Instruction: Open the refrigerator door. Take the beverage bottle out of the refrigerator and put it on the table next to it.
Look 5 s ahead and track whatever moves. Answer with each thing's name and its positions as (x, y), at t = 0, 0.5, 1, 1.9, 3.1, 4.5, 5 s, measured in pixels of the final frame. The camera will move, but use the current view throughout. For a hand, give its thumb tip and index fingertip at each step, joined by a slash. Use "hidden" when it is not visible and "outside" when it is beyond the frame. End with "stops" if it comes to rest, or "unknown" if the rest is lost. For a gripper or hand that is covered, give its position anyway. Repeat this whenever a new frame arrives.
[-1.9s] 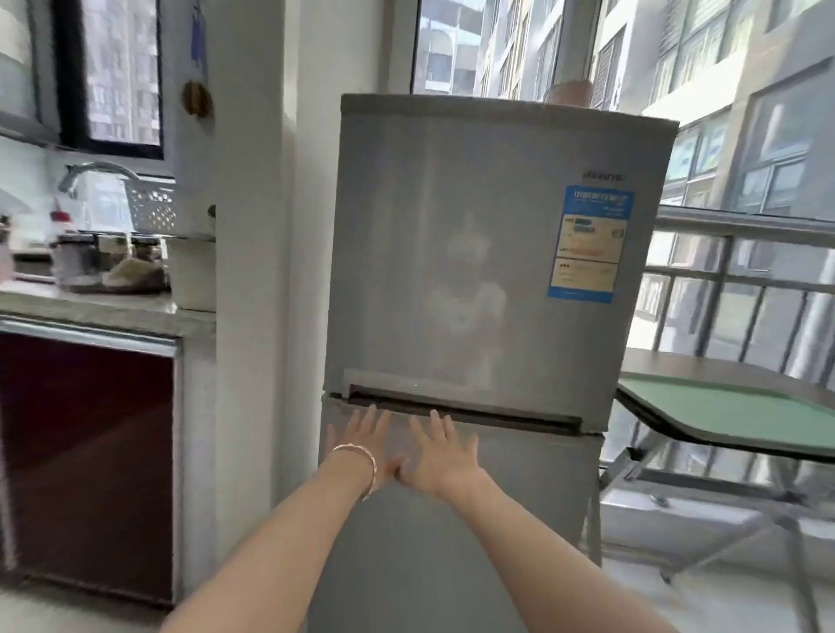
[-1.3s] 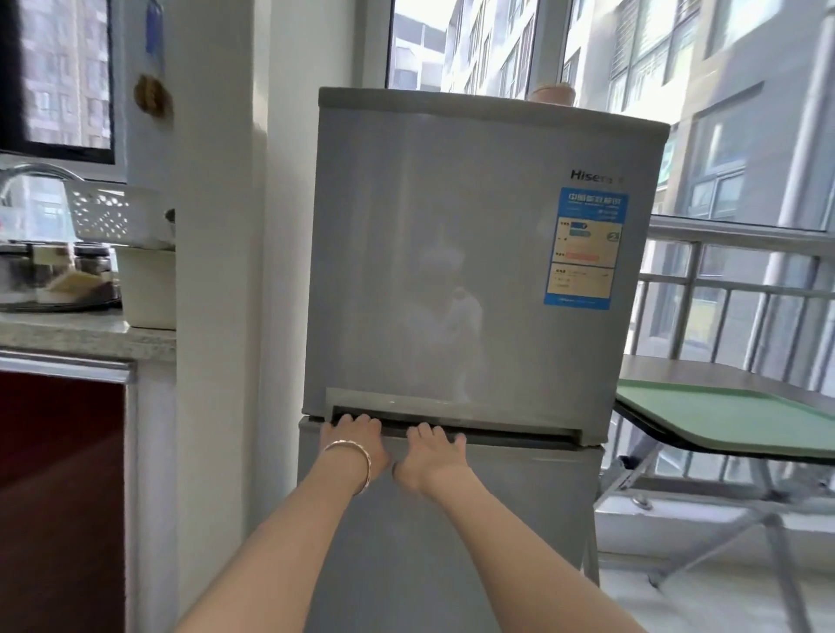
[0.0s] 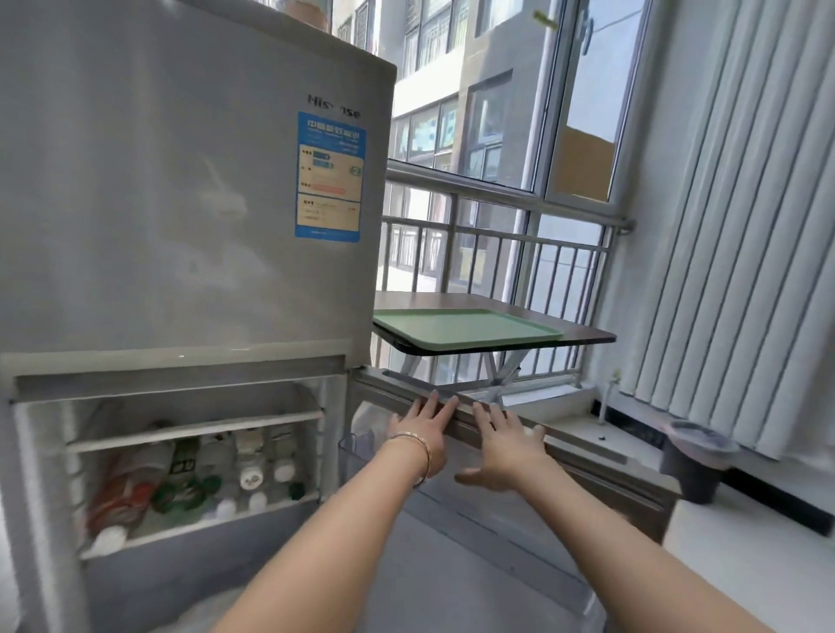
gray lower refrigerator door: (502, 535) (480, 501) stops
pale tea bottle with green neck band: (283, 453) (283, 453) (283, 453) (282, 441) (426, 263) (401, 277) (401, 277)
left hand: (428, 451)/(454, 395) (326, 436)/(329, 394) (254, 474)/(253, 447) (259, 472)/(265, 440) (409, 267)/(409, 281) (327, 356)/(319, 380) (249, 481)/(238, 447)
right hand: (452, 473)/(477, 399) (336, 421)/(341, 396) (273, 487)/(278, 463) (285, 454)/(280, 433) (399, 292)/(440, 272) (319, 377)/(325, 382) (261, 492)/(257, 468)

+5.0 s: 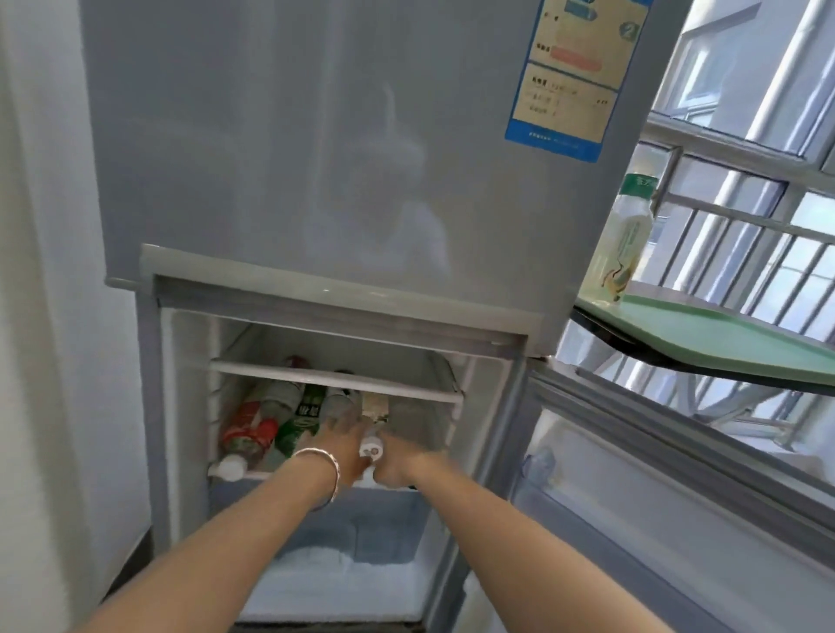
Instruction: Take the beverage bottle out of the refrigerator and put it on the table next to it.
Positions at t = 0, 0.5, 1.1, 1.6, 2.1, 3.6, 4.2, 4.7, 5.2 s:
clear bottle with yellow cartoon label: (374, 418) (378, 417) (415, 467) (565, 305) (722, 237) (672, 249) stops
green-capped water bottle: (341, 399) (341, 399) hidden hidden hidden hidden (336, 399) (347, 430) (510, 406)
left hand: (371, 458)/(366, 411) (349, 460)/(355, 414) (431, 461)/(426, 432) (623, 250)/(557, 212) (748, 242)/(693, 249) (370, 430)/(360, 442) (300, 436)/(304, 421) (342, 441)/(344, 404) (542, 391)/(516, 381)
right hand: (381, 473)/(380, 439) (364, 467)/(366, 433) (429, 447)/(448, 397) (524, 342)/(601, 309) (673, 268)/(737, 258) (369, 453)/(371, 448) (334, 445)/(322, 410) (358, 449)/(340, 432) (507, 382)/(526, 330)

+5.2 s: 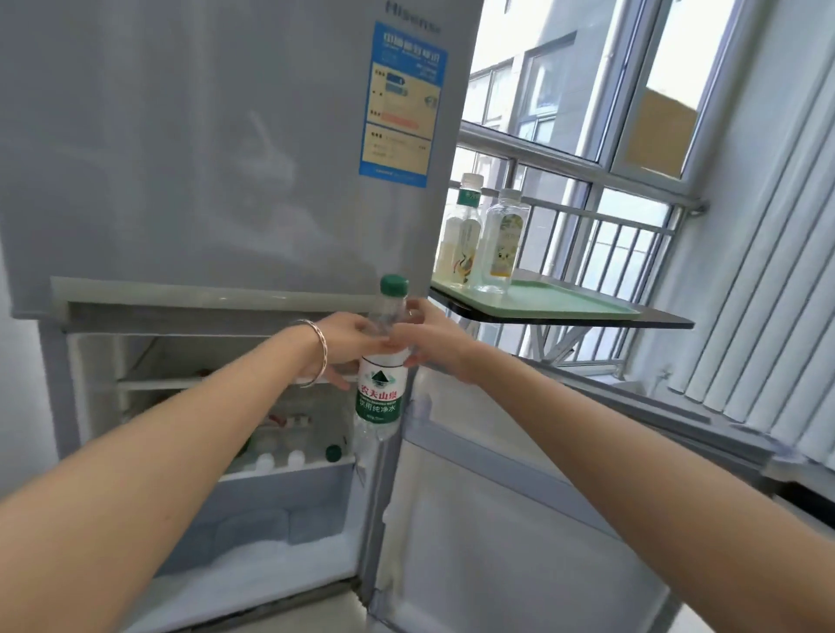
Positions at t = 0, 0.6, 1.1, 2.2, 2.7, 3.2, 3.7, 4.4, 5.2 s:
green-capped water bottle: (384, 362) (512, 207) (544, 236) (535, 234) stops
red-capped water bottle: (198, 397) (198, 397) (198, 397) (198, 397) (198, 397) (202, 414) (232, 419) (453, 202) (574, 246)
left hand: (403, 348)/(390, 347) (501, 203)/(492, 211) (559, 240)/(547, 259) (284, 404)/(278, 412) (196, 441)/(170, 424) (208, 424)/(206, 426) (233, 362)/(213, 377) (436, 180)/(430, 187) (594, 242)/(577, 265)
right hand: (381, 347)/(395, 310) (489, 261)/(512, 240) (528, 264)/(538, 266) (290, 405)/(293, 412) (230, 451)/(226, 435) (232, 443)/(230, 418) (228, 473)/(241, 424) (439, 239)/(458, 217) (564, 260)/(567, 264)

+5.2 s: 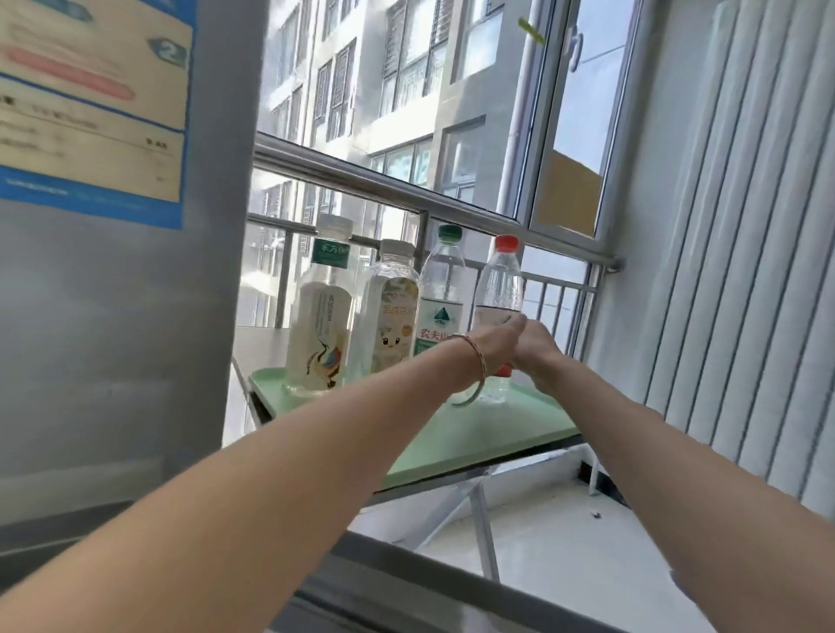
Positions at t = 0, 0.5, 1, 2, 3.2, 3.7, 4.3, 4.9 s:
large white-label grape tea bottle: outside outside outside outside hidden (59, 349) (352, 303) (341, 289)
left hand: (524, 315)/(503, 348) (514, 312)/(494, 343) (219, 314)/(189, 388) outside outside outside (337, 347)/(338, 336) (274, 386)/(290, 381)
right hand: (485, 339)/(490, 343) (463, 340)/(497, 325) (206, 343)/(205, 373) outside unknown

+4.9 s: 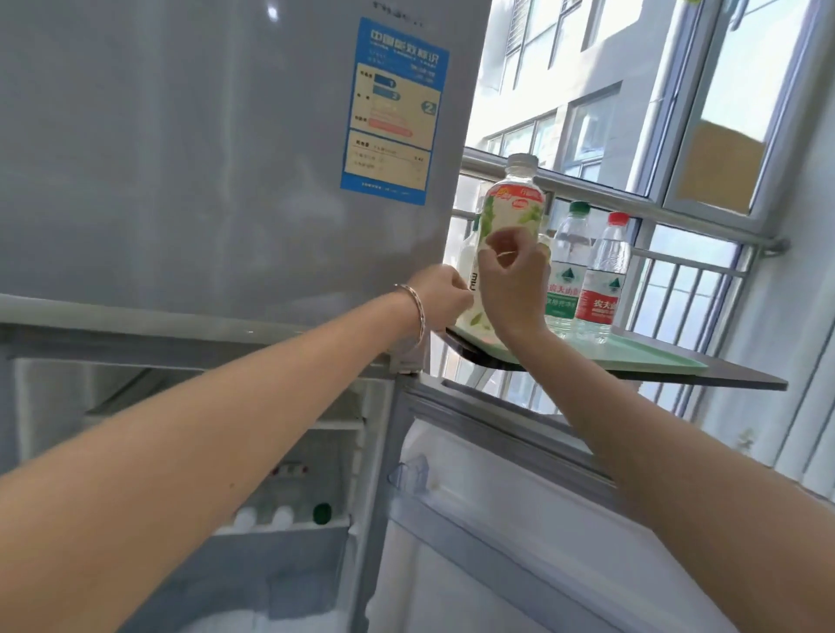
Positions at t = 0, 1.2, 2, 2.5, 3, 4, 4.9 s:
large green plum tea bottle: hidden (208, 470) (176, 512) (258, 437) (497, 229) (559, 276) (558, 274)
left hand: (467, 300)/(473, 300) (218, 517)/(176, 508) (182, 436)/(163, 433) (297, 314)/(253, 318) (485, 217)/(455, 185) (545, 318)/(542, 328) (241, 511)/(245, 507)
right hand: (483, 252)/(485, 243) (232, 517)/(240, 490) (176, 552)/(208, 487) (264, 443)/(279, 405) (519, 209)/(514, 220) (574, 266)/(580, 268) (252, 512)/(257, 498)

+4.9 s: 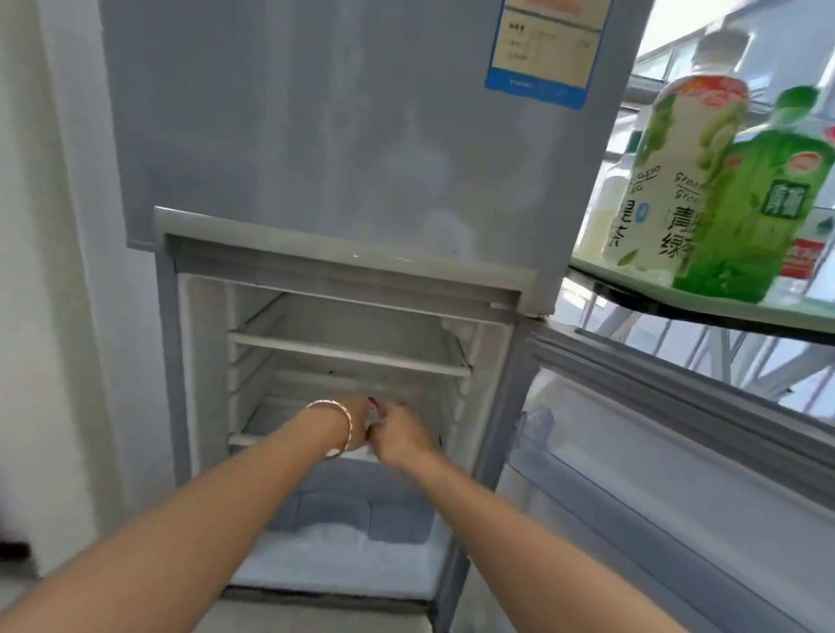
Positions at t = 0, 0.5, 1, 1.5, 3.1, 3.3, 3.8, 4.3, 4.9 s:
white-capped water bottle with red and white label: (373, 415) (362, 416) (359, 415) (425, 308) (825, 211) stops
white-capped water bottle with red and white label: (393, 426) (393, 426) (393, 426) (393, 426) (393, 426) (393, 426) (393, 426) (390, 425) (372, 432)
left hand: (359, 433)/(360, 431) (382, 440)/(368, 449) (355, 362)/(325, 380) (506, 182)/(446, 221) (749, 172)/(728, 176) (547, 225)/(539, 239) (388, 428)/(381, 429) (399, 446)/(391, 452) (400, 343)/(371, 348)
right hand: (369, 435)/(371, 424) (387, 436)/(385, 417) (362, 454)/(386, 410) (392, 359)/(398, 329) (748, 176)/(726, 205) (542, 247)/(542, 251) (407, 429)/(409, 417) (408, 434)/(424, 418) (346, 463)/(372, 413)

